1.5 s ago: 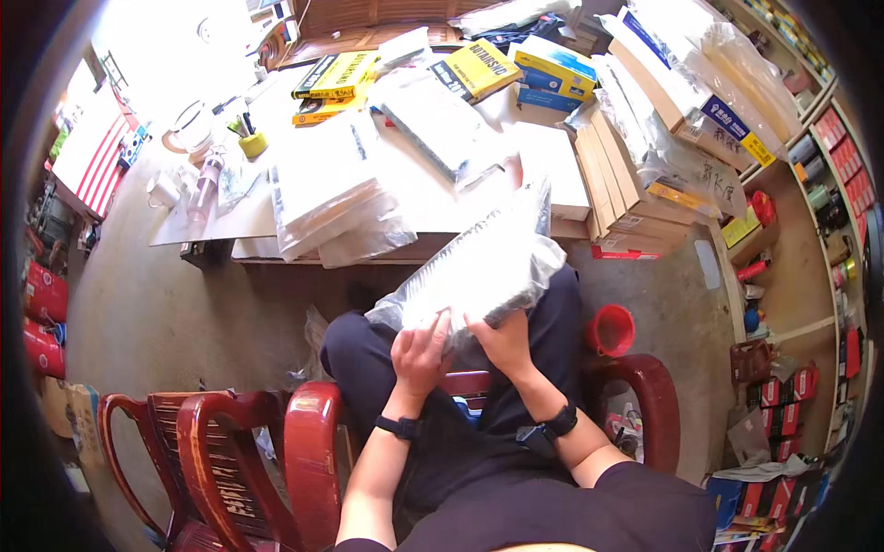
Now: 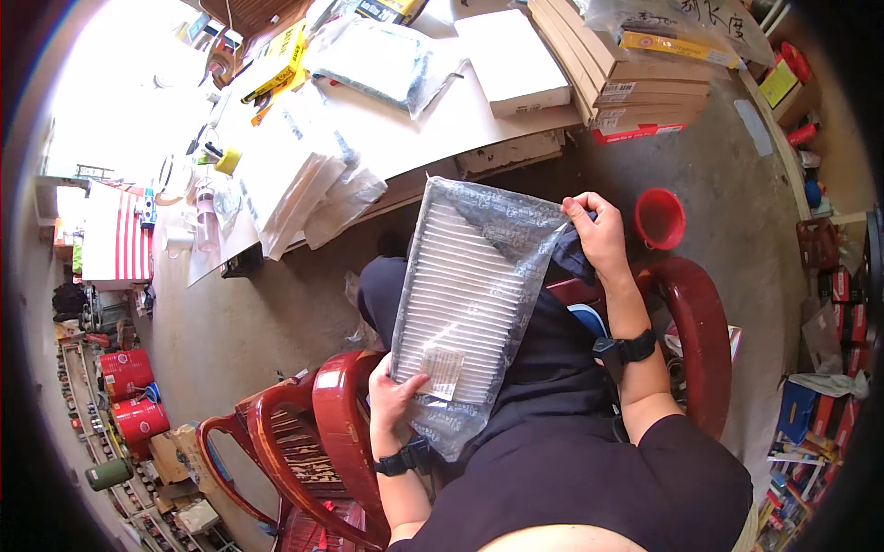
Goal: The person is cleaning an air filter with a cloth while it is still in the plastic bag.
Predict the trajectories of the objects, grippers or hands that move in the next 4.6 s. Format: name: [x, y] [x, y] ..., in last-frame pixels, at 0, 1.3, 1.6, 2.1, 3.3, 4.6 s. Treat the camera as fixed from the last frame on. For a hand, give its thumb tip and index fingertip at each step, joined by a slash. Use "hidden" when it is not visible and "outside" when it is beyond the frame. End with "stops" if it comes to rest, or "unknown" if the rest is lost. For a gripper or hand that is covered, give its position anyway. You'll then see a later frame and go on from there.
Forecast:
dark blue cloth: [573, 251] [575, 183] [457, 192] [535, 220] [462, 205] [521, 173]
left hand: [427, 374]/[417, 357] [454, 184]/[456, 191] [453, 176]/[459, 182] [441, 174]/[448, 188] [434, 187]/[452, 197] [416, 174]/[461, 200]
right hand: [565, 201]/[566, 210] [567, 156]/[585, 136] [465, 189]/[460, 169] [533, 212]/[531, 203] [459, 196]/[459, 188] [465, 179]/[468, 180]

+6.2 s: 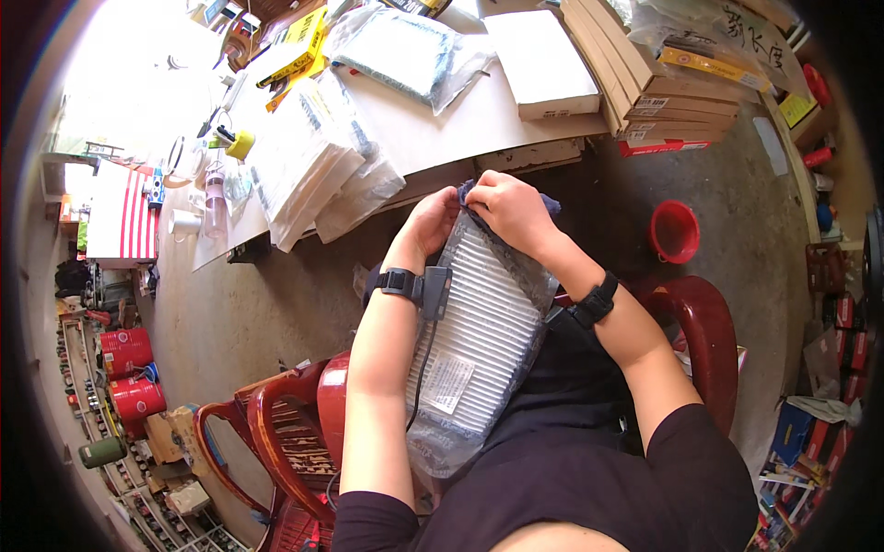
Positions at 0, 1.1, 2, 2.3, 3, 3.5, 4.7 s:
dark blue cloth: [504, 200] [576, 225] [582, 266] [603, 270] [615, 235] [616, 252] [543, 274]
left hand: [457, 190]/[468, 198] [477, 198]/[487, 207] [487, 210]/[492, 217] [492, 212]/[498, 219] [480, 201]/[491, 206] [541, 229]/[531, 203] [542, 223]/[540, 225]
right hand: [477, 204]/[478, 202] [571, 186]/[563, 184] [549, 269]/[554, 256] [573, 275]/[579, 264] [604, 201]/[607, 206] [616, 228]/[623, 209] [551, 274]/[540, 268]

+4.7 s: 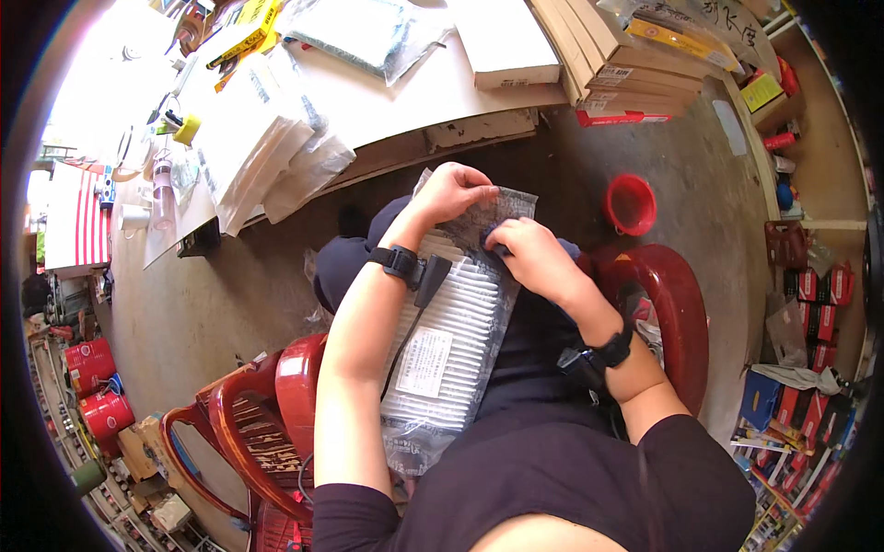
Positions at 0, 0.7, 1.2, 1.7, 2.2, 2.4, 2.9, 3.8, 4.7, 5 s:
air filter in clear plastic bag: [449, 324] [445, 318] [442, 311] [443, 317] [443, 319] [441, 318] [442, 315] [433, 299] [412, 261] [357, 249]
dark blue cloth: [500, 246] [562, 286] [541, 280] [541, 274] [497, 250] [493, 292] [483, 265] [536, 317] [539, 246] [499, 238]
left hand: [497, 193]/[495, 195] [481, 178]/[481, 181] [461, 160]/[460, 152] [524, 221]/[495, 223] [513, 214]/[494, 222] [515, 209]/[493, 223] [510, 204]/[489, 221] [387, 193]/[380, 174] [385, 380]/[374, 299] [383, 387]/[344, 315]
right hand: [509, 245]/[497, 239] [562, 274]/[551, 264] [523, 239]/[521, 247] [526, 235]/[525, 240] [500, 261]/[495, 244] [505, 294]/[490, 284] [499, 275]/[488, 263] [522, 271]/[507, 267] [499, 176]/[501, 186] [459, 185]/[449, 159]

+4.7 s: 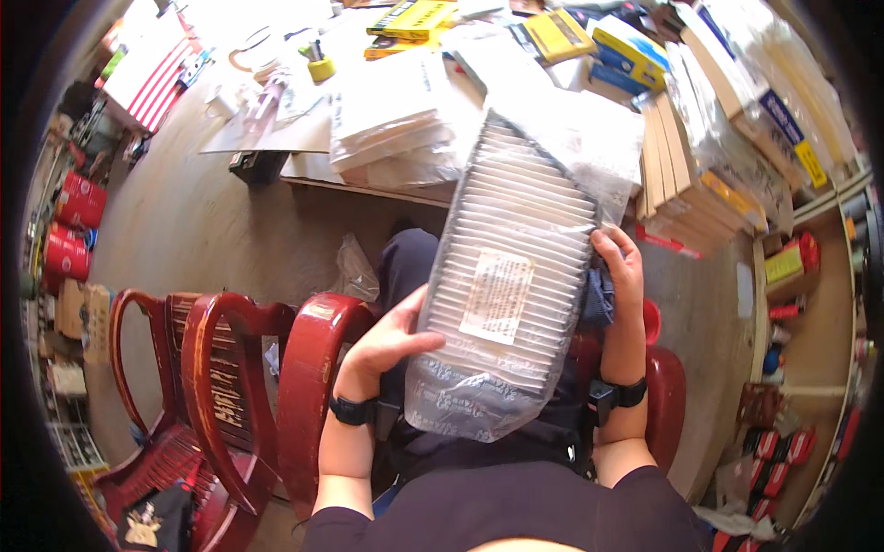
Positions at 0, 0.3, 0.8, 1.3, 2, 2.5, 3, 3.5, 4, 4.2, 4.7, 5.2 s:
air filter in clear plastic bag: [511, 262] [482, 230] [479, 196] [495, 209] [489, 194] [460, 213] [458, 236] [477, 207] [455, 242] [472, 206] [472, 237] [460, 192]
dark blue cloth: [598, 294] [579, 273] [555, 299] [545, 276] [500, 270] [501, 301] [511, 138] [420, 329] [507, 194] [446, 296] [563, 167] [553, 229]
left hand: [445, 341]/[453, 282] [438, 348]/[427, 279] [441, 302]/[419, 226] [452, 240]/[455, 220] [436, 237]/[471, 239] [447, 277]/[447, 257] [449, 285]/[449, 264] [458, 320]/[457, 290] [458, 298]/[445, 262] [454, 282]/[452, 255] [431, 296]/[442, 279] [410, 270]/[360, 244]
right hand: [594, 235]/[590, 243] [575, 224]/[570, 207] [525, 322]/[518, 256] [518, 274]/[541, 232] [481, 273]/[509, 209] [474, 318]/[495, 232] [496, 129]/[523, 112] [402, 338]/[413, 315] [491, 190]/[514, 163] [428, 300]/[441, 276] [560, 139]/[581, 133] [578, 190]/[576, 191]

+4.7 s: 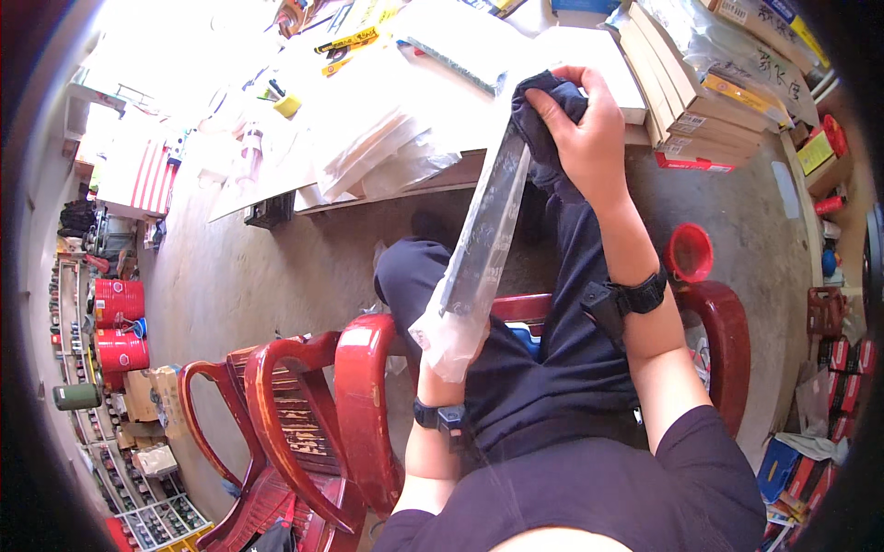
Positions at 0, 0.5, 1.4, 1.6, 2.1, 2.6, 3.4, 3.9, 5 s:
air filter in clear plastic bag: [486, 221] [451, 185] [477, 200] [483, 207] [486, 221] [466, 231] [484, 167] [503, 182] [505, 162]
dark blue cloth: [547, 124] [565, 190] [491, 249] [502, 237] [510, 225] [573, 279] [561, 204] [555, 218] [493, 217]
left hand: [461, 293]/[469, 272] [423, 281]/[368, 270] [485, 327]/[457, 307] [488, 339]/[461, 321] [500, 330]/[473, 299] [446, 238]/[413, 223] [456, 230]/[457, 207] [475, 206]/[498, 206] [495, 239]/[500, 217]
right hand: [533, 95]/[554, 79] [578, 141]/[578, 141] [470, 252]/[476, 224] [484, 236]/[493, 210] [494, 217]/[506, 198] [582, 221]/[565, 232] [551, 150]/[543, 149] [556, 202]/[562, 183] [500, 215]/[501, 194]

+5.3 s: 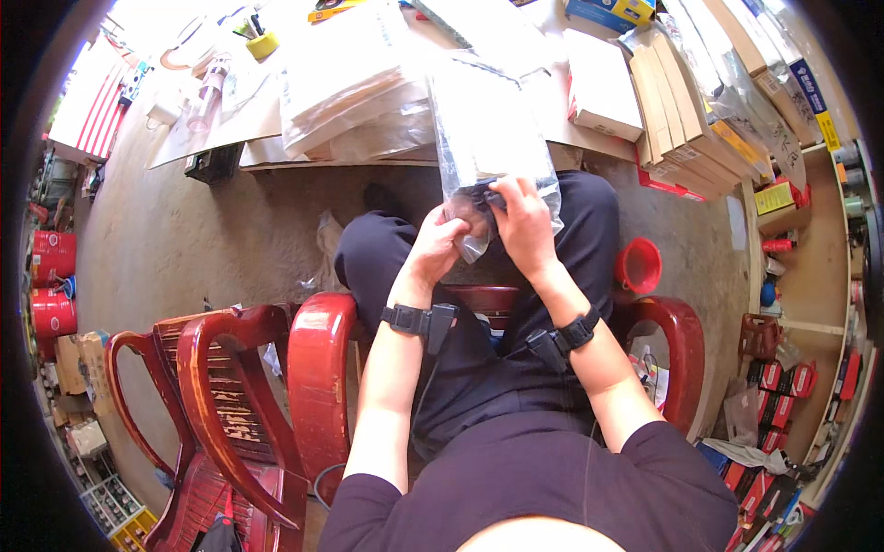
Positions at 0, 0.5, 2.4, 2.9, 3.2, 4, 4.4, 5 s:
air filter in clear plastic bag: [493, 145] [489, 138] [477, 154] [473, 152] stops
dark blue cloth: [479, 201] [469, 203] [520, 284] [522, 297] [515, 271] [510, 278] [500, 278] [497, 270]
left hand: [469, 225]/[477, 203] [468, 217]/[476, 196] [470, 225]/[475, 210] [454, 220]/[464, 199] [453, 217]/[462, 195] [472, 211]/[472, 197] [476, 220]/[475, 198] [489, 234]/[487, 203]
right hand: [496, 205]/[499, 187] [481, 204]/[484, 188] [526, 248]/[517, 242] [517, 250]/[503, 254] [512, 222]/[499, 226] [507, 231]/[500, 240] [500, 241]/[502, 247] [502, 236]/[504, 245]

